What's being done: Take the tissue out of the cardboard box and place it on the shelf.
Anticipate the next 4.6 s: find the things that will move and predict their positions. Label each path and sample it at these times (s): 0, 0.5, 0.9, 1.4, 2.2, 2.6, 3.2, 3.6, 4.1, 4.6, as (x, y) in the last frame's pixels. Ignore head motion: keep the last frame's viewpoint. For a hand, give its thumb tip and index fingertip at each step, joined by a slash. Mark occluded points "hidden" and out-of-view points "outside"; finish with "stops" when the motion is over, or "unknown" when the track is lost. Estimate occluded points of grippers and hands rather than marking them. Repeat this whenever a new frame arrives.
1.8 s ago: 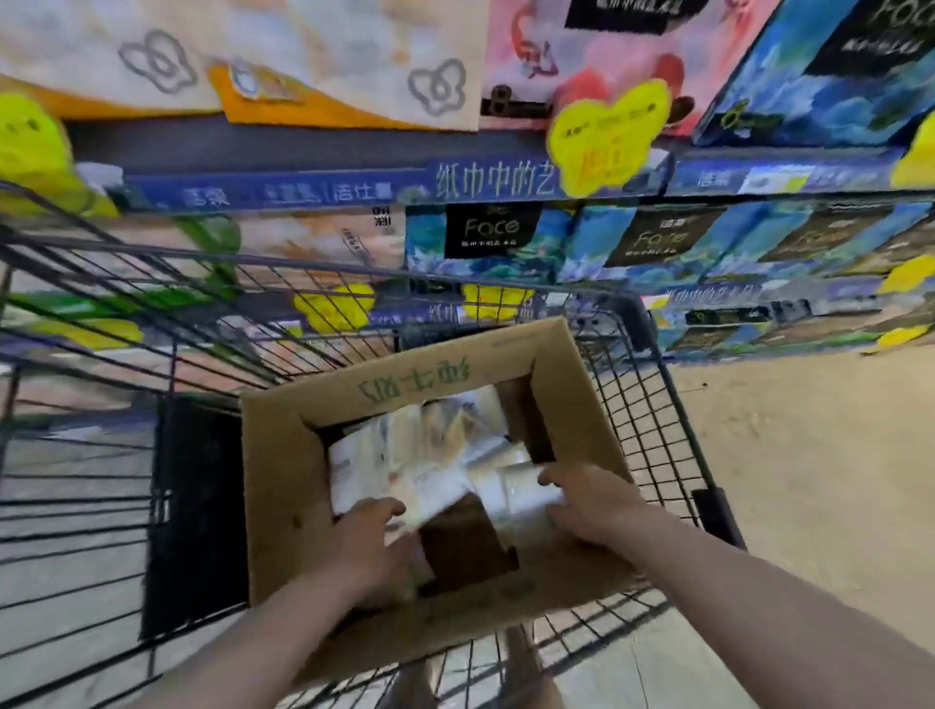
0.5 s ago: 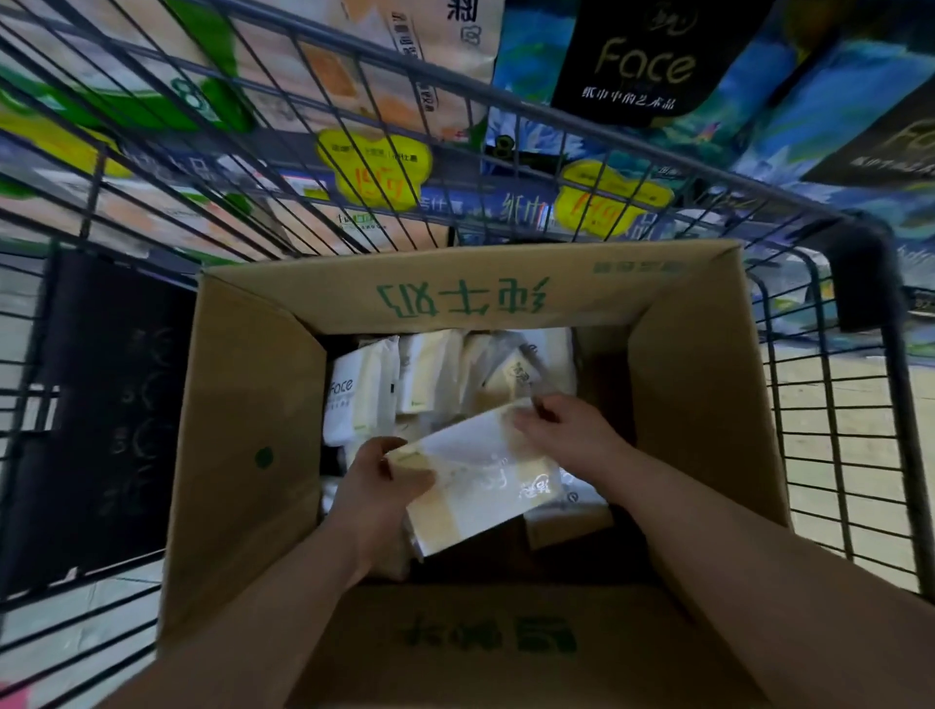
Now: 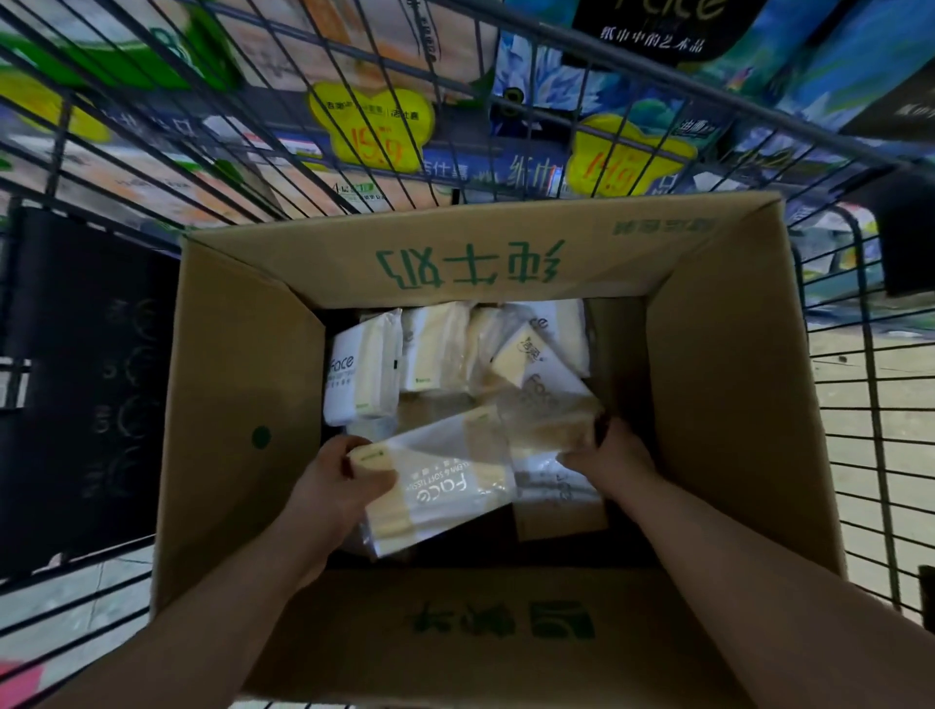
cream and white Face tissue pack: (435, 479) (414, 462) (365, 416) hidden hidden hidden hidden hidden hidden hidden
cream and white Face tissue pack: (555, 471) (596, 431) hidden hidden hidden hidden hidden hidden hidden hidden
left hand: (392, 469)/(378, 441) (354, 461)/(339, 431) (228, 418)/(193, 355) unknown
right hand: (556, 451)/(601, 419) (572, 384)/(583, 369) (700, 215)/(695, 241) unknown

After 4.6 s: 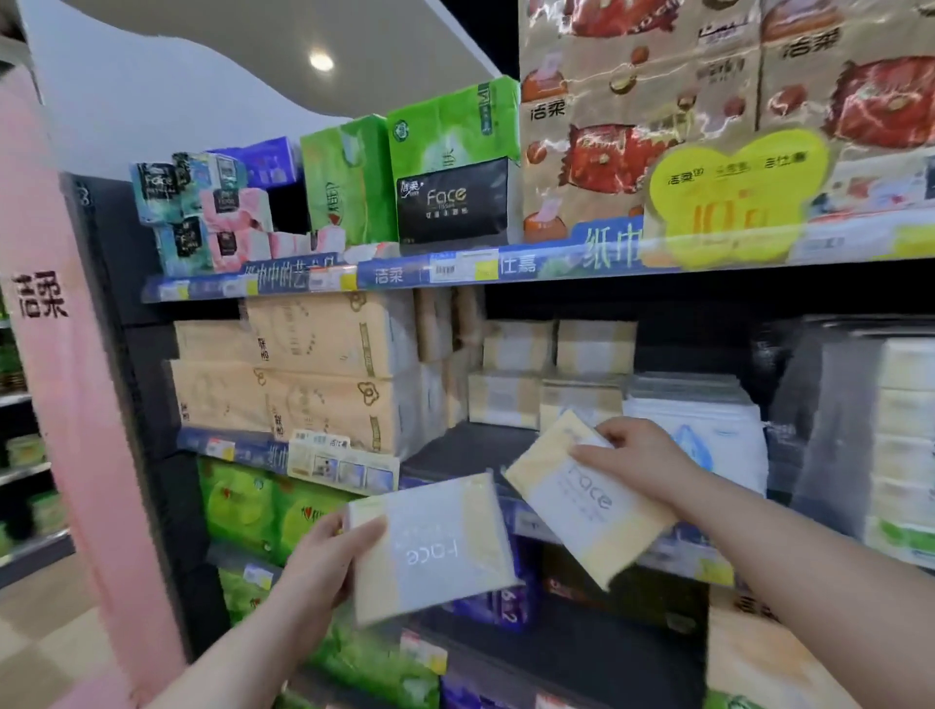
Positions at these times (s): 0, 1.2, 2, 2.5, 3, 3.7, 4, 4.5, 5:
cream and white Face tissue pack: (431, 547) (536, 465) (536, 465) (536, 465) (536, 465) (510, 421) (500, 392) (496, 392) (487, 402)
cream and white Face tissue pack: (589, 497) (482, 373) (474, 380) (477, 378) (468, 370) (468, 370) (468, 370) hidden hidden
left hand: (388, 526)/(381, 515) (508, 402)/(501, 377) (474, 406)/(460, 383) (485, 407)/(480, 389) (488, 415)/(485, 404) (518, 406)/(522, 396) (496, 388)/(498, 386) (479, 401)/(456, 375) (484, 412)/(461, 379)
right hand: (570, 447)/(581, 453) (509, 374)/(524, 373) (504, 392)/(508, 373) (518, 391)/(517, 375) (524, 418)/(533, 405) (524, 404)/(519, 386) (523, 397)/(564, 355) (527, 395)/(527, 375) (510, 400)/(511, 382)

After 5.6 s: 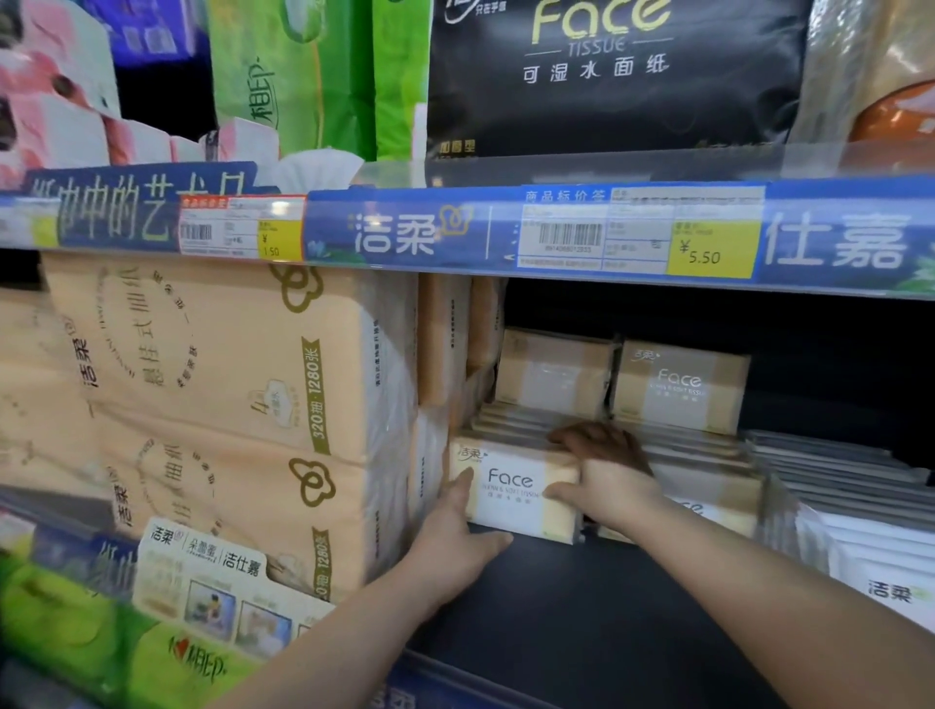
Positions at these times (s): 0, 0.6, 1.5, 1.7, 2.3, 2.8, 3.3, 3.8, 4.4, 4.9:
cream and white Face tissue pack: (514, 490) (501, 487) (756, 603) hidden hidden hidden hidden hidden hidden hidden
left hand: (505, 532)/(468, 465) (528, 534)/(509, 476) unknown
right hand: (541, 483)/(545, 428) (563, 483)/(574, 428) unknown

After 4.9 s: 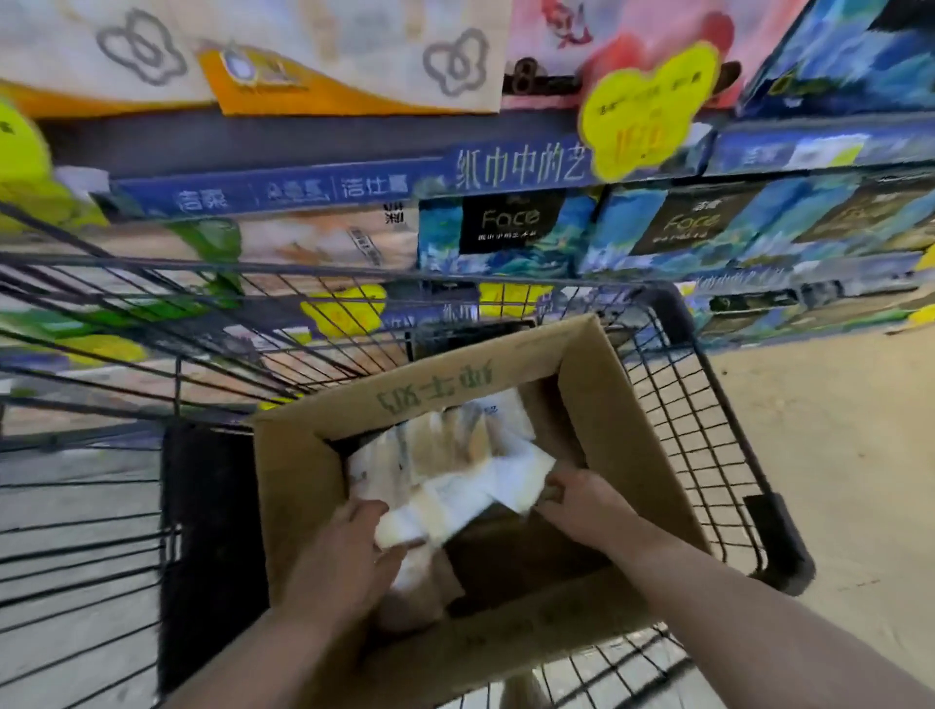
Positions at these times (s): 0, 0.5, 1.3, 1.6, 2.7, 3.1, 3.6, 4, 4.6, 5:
cream and white Face tissue pack: (511, 466) (505, 462) (517, 465) (501, 464) (514, 476) (525, 471) (536, 459) (518, 400) (44, 411) hidden
cream and white Face tissue pack: (377, 468) (377, 468) (377, 468) (376, 466) (409, 492) (419, 497) (419, 497) (365, 469) outside hidden
left hand: (409, 534)/(390, 494) (420, 496)/(395, 457) (410, 501)/(384, 464) (391, 476)/(362, 473) (435, 499)/(380, 466) (414, 476)/(364, 479) (392, 501)/(381, 492) (324, 483)/(311, 477) unknown
right hand: (538, 502)/(543, 477) (520, 477)/(552, 468) (545, 470)/(554, 456) (530, 468)/(535, 452) (539, 477)/(547, 461) (552, 471)/(557, 456) (564, 455)/(569, 437) (562, 397)/(559, 380) (123, 338)/(134, 266) unknown

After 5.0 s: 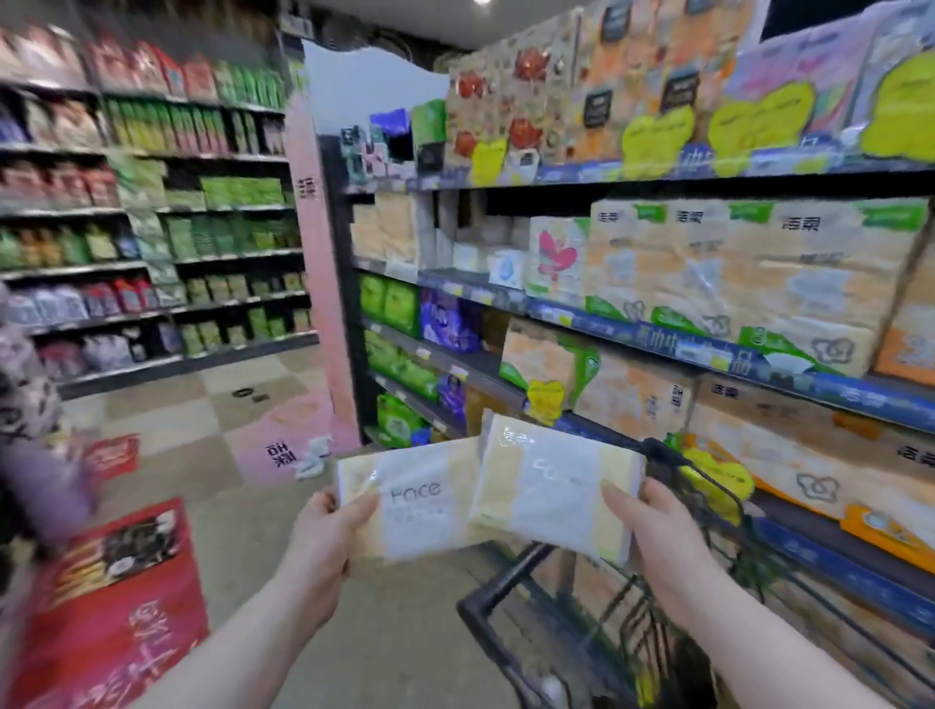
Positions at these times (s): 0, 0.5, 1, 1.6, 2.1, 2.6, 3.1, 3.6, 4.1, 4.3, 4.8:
cream and white Face tissue pack: (557, 487) (257, 448) (284, 360) (336, 300) (365, 270) (418, 241) (449, 227) (454, 227) (461, 237) (467, 243) (471, 246)
cream and white Face tissue pack: (412, 501) (162, 493) (219, 402) (300, 331) (354, 303) (409, 273) (457, 272) (462, 282) stops
left hand: (377, 496)/(373, 491) (108, 495)/(108, 491) (187, 398)/(185, 399) (280, 328)/(281, 327) (341, 296)/(343, 297) (400, 266)/(400, 267) (449, 256)/(450, 256) (465, 243)/(469, 241) (475, 245)/(474, 245) (481, 248)/(479, 251) (485, 250)/(489, 242)
right hand: (604, 488)/(601, 477) (342, 436)/(350, 429) (336, 363)/(345, 360) (376, 308)/(384, 308) (401, 283)/(411, 286) (450, 251)/(454, 252) (479, 234)/(482, 236) (482, 234)/(488, 235) (494, 241)/(501, 237) (499, 248)/(505, 245) (505, 251)/(508, 248)

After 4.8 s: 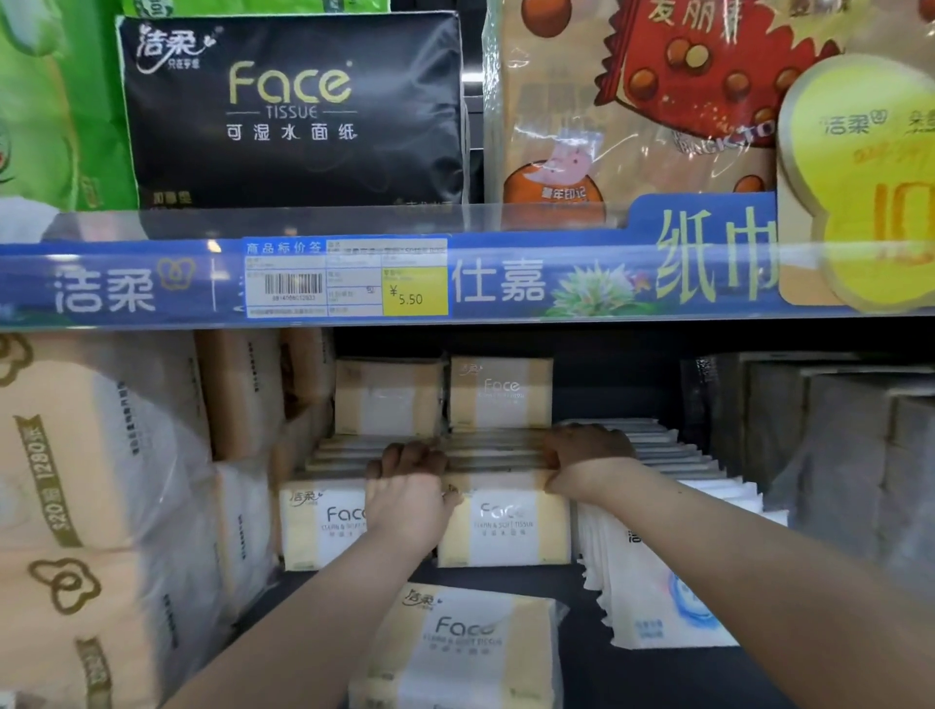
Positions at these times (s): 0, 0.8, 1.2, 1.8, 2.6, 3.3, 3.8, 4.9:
cream and white Face tissue pack: (459, 651) (448, 641) (454, 578) (508, 534) (516, 534) (515, 552) (515, 552) hidden
left hand: (461, 483)/(448, 447) (403, 578)/(393, 541) (384, 554)/(386, 513) (459, 513)/(438, 468) (473, 519)/(447, 454) outside unknown
right hand: (553, 475)/(546, 461) (485, 605)/(492, 571) (490, 560)/(475, 508) (552, 515)/(533, 459) (545, 501)/(540, 457) outside unknown

